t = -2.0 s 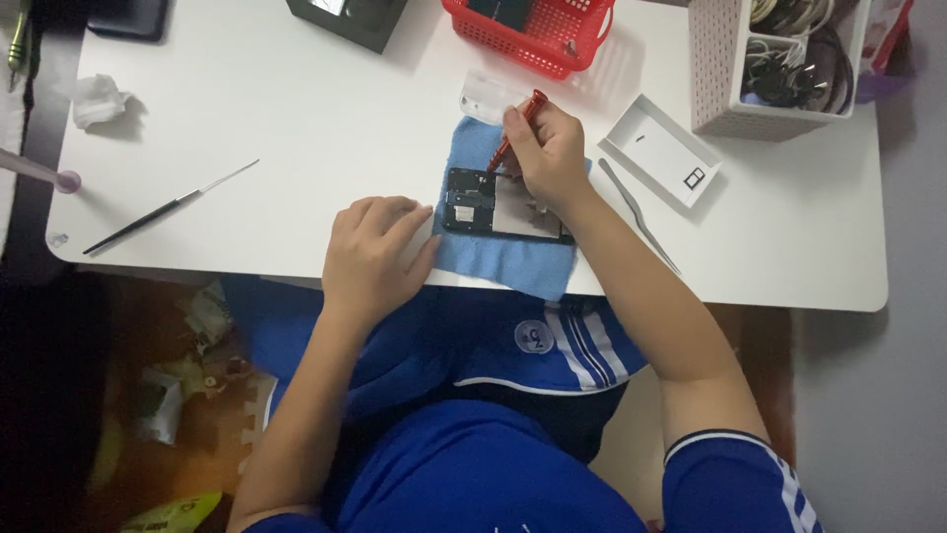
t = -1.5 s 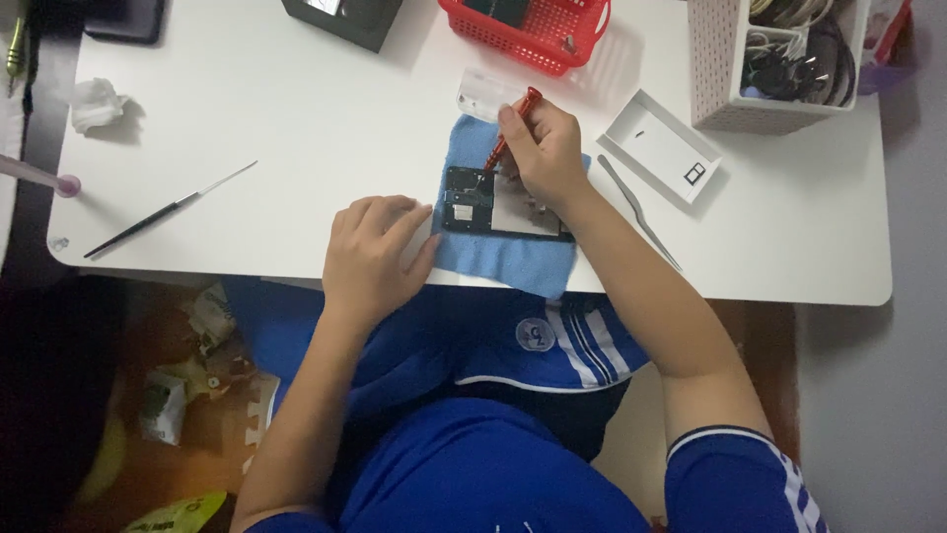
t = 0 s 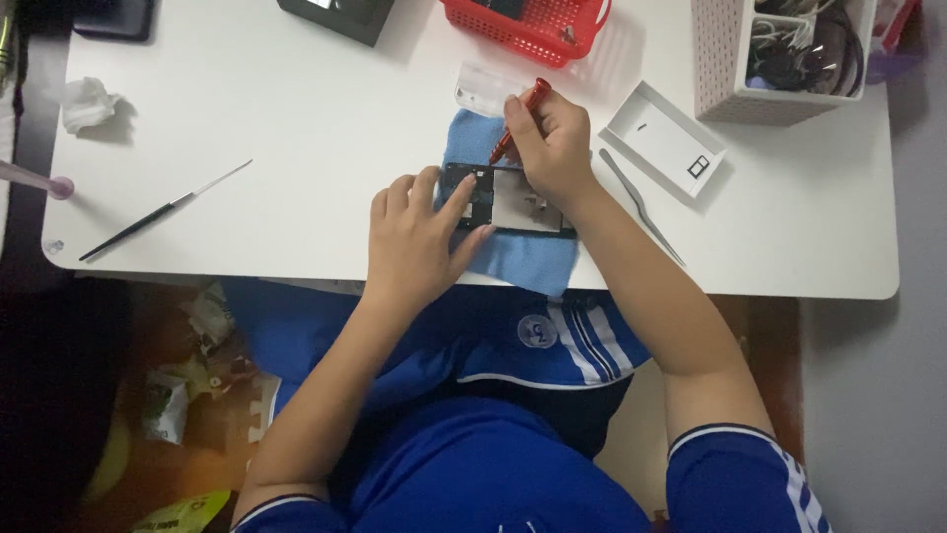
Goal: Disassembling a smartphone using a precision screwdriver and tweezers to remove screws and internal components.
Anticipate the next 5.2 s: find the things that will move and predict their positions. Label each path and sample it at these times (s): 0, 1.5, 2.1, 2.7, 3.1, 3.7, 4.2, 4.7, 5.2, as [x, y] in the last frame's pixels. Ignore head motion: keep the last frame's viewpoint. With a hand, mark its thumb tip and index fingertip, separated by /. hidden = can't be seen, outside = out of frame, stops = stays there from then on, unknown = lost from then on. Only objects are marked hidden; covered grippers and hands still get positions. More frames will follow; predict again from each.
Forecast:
red precision screwdriver: [516, 126] [496, 140] [489, 158] [491, 155] [490, 161] [505, 150] [523, 93] [510, 97] [520, 92]
opened black smartphone: [509, 200] [509, 200] [509, 200] [509, 200] [509, 200] [491, 200] [483, 199] [455, 199] [451, 192]
blue microfiber cloth: [509, 215] [509, 215] [509, 215] [509, 215] [509, 215] [502, 229] [483, 211] [456, 208] [453, 201]
left hand: [490, 224]/[467, 180] [494, 173]/[499, 161] [496, 182]/[488, 150] [494, 176]/[498, 170] [491, 174]/[490, 174] [502, 213]/[488, 152] [455, 226]/[442, 168] [429, 231]/[406, 175] [425, 222]/[402, 169]
right hand: [511, 99]/[515, 127] [491, 137]/[488, 111] [483, 154]/[477, 119] [480, 157]/[471, 126] [479, 157]/[468, 124] [470, 148]/[477, 156] [512, 77]/[508, 81] [498, 85]/[494, 91] [513, 78]/[506, 80]

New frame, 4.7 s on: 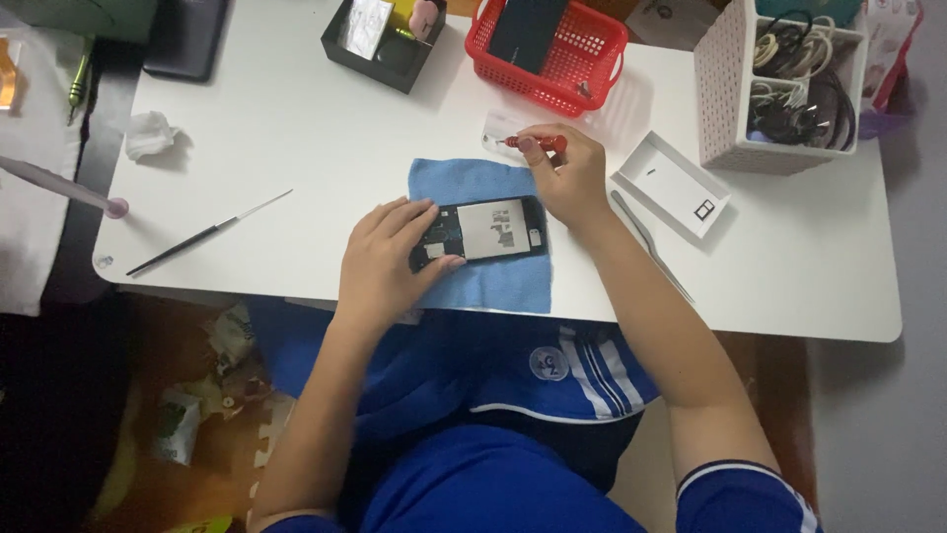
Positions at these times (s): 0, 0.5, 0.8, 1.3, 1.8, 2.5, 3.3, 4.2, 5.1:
red precision screwdriver: [533, 142] [542, 138] [558, 136] [556, 153] [563, 157] [548, 179] [545, 182] [524, 204] [545, 182]
left hand: [454, 259]/[436, 207] [451, 251]/[432, 202] [452, 243]/[432, 197] [502, 200]/[492, 172] [494, 190]/[479, 173] [458, 179]/[454, 161] [458, 180]/[451, 162] [451, 175]/[448, 156] [458, 205]/[443, 190]
right hand: [523, 132]/[518, 136] [537, 125]/[529, 127] [565, 120]/[547, 128] [567, 135]/[540, 157] [590, 139]/[553, 154] [567, 182]/[535, 173] [560, 188]/[530, 174] [518, 224]/[502, 193] [577, 187]/[534, 174]

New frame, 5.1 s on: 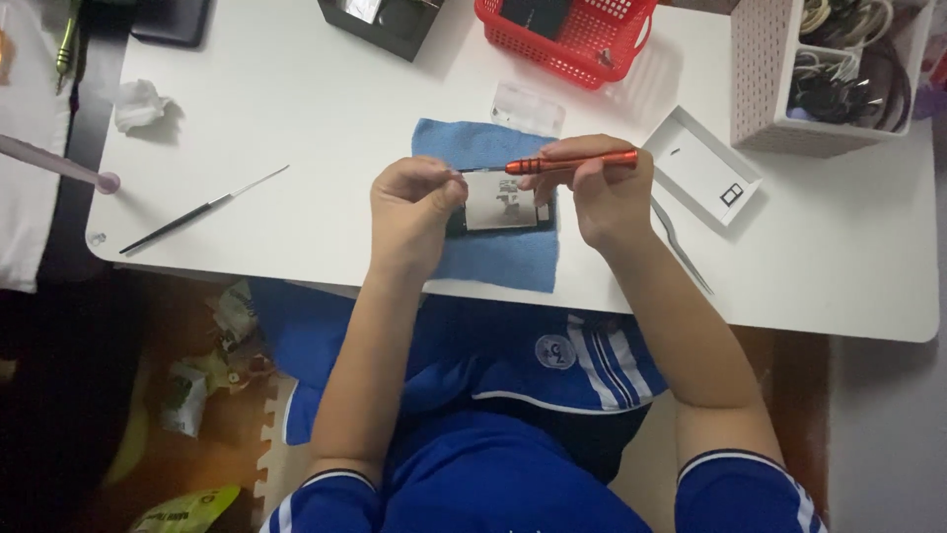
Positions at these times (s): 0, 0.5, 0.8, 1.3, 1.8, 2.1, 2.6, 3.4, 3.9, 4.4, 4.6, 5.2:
red precision screwdriver: [555, 163] [551, 186] [550, 188] [548, 188] [550, 214] [552, 223] [556, 224] [558, 203] [564, 178] [593, 128] [581, 128] [573, 128]
left hand: [460, 186]/[445, 169] [463, 204]/[443, 187] [466, 200]/[446, 187] [462, 190]/[446, 183] [448, 231]/[431, 217] [446, 239]/[429, 225] [460, 238]/[434, 227] [475, 202]/[458, 192] [507, 186]/[482, 135] [505, 215]/[501, 191] stops
right hand: [591, 170]/[543, 153] [575, 197]/[533, 180] [570, 201]/[530, 184] [563, 203]/[527, 184] [577, 238]/[533, 213] [585, 247]/[538, 221] [584, 250]/[540, 224] [564, 224]/[538, 203] [584, 191]/[548, 173] [589, 117]/[577, 132] [570, 115]/[572, 137] [562, 116]/[568, 147]

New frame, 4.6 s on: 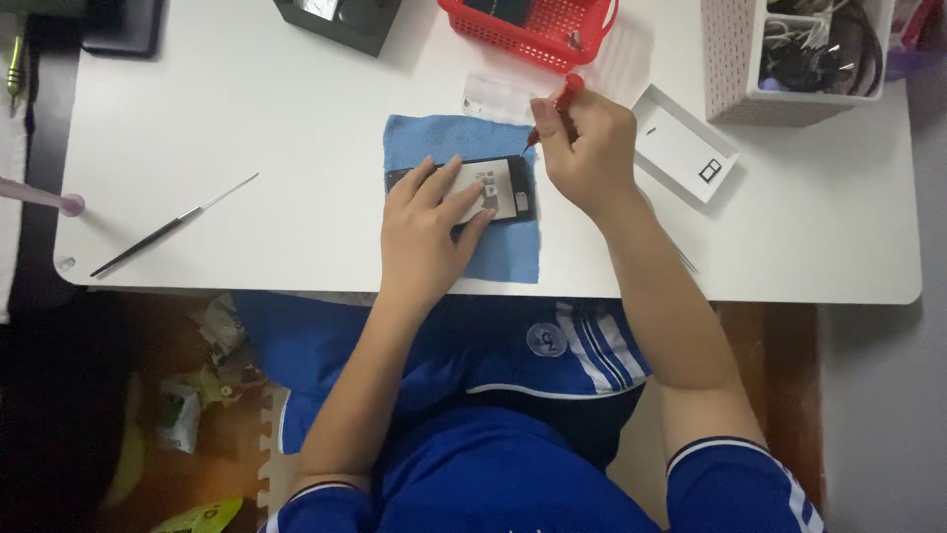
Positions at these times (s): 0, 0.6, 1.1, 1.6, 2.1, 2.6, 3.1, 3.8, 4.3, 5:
red precision screwdriver: [552, 114] [545, 114] [540, 117] [537, 123] [537, 126] [530, 130] [524, 134] [522, 136] [525, 134] hidden
left hand: [486, 208]/[478, 189] [486, 207]/[480, 189] [487, 206]/[482, 186] [531, 174]/[525, 134] [544, 148]/[546, 128] [529, 146]/[549, 136] [556, 158]/[518, 141] [524, 151]/[553, 132] [556, 161]/[523, 142] [532, 148]/[545, 131]
right hand: [540, 101]/[544, 124] [532, 103]/[542, 133] [525, 106]/[531, 134] [516, 115]/[536, 140] [530, 101]/[540, 90] [537, 107]/[538, 91] [530, 109]/[530, 92] stops

